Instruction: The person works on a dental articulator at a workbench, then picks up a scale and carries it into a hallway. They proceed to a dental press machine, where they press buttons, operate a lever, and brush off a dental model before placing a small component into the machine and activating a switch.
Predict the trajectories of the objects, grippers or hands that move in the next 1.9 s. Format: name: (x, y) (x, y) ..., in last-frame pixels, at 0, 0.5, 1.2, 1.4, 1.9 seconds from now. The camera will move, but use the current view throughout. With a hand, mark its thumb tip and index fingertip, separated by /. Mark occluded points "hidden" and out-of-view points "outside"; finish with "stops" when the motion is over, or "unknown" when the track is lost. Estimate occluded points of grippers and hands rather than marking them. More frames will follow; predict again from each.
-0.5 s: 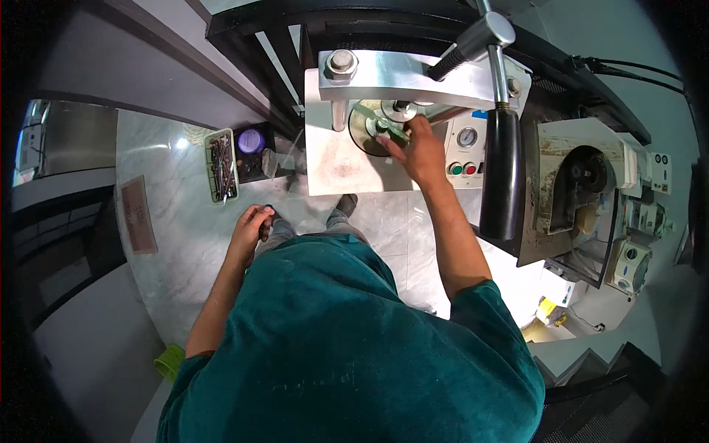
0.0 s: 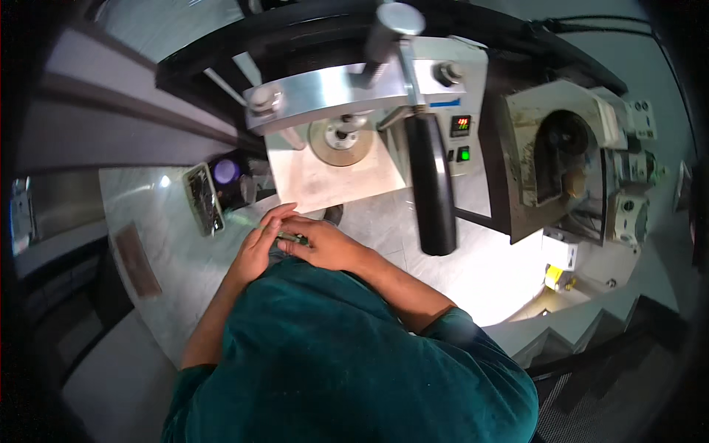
green toothbrush: (271, 230) (235, 229) (252, 250) (258, 238) (252, 237)
left hand: (278, 224)/(292, 208) (229, 215)/(248, 212) (230, 220)/(251, 223) (235, 210)/(256, 213) (249, 223)/(269, 221)
right hand: (289, 244)/(284, 228) (453, 156)/(467, 153) (429, 121)/(436, 100) (426, 123)/(439, 100) (277, 252)/(281, 243)

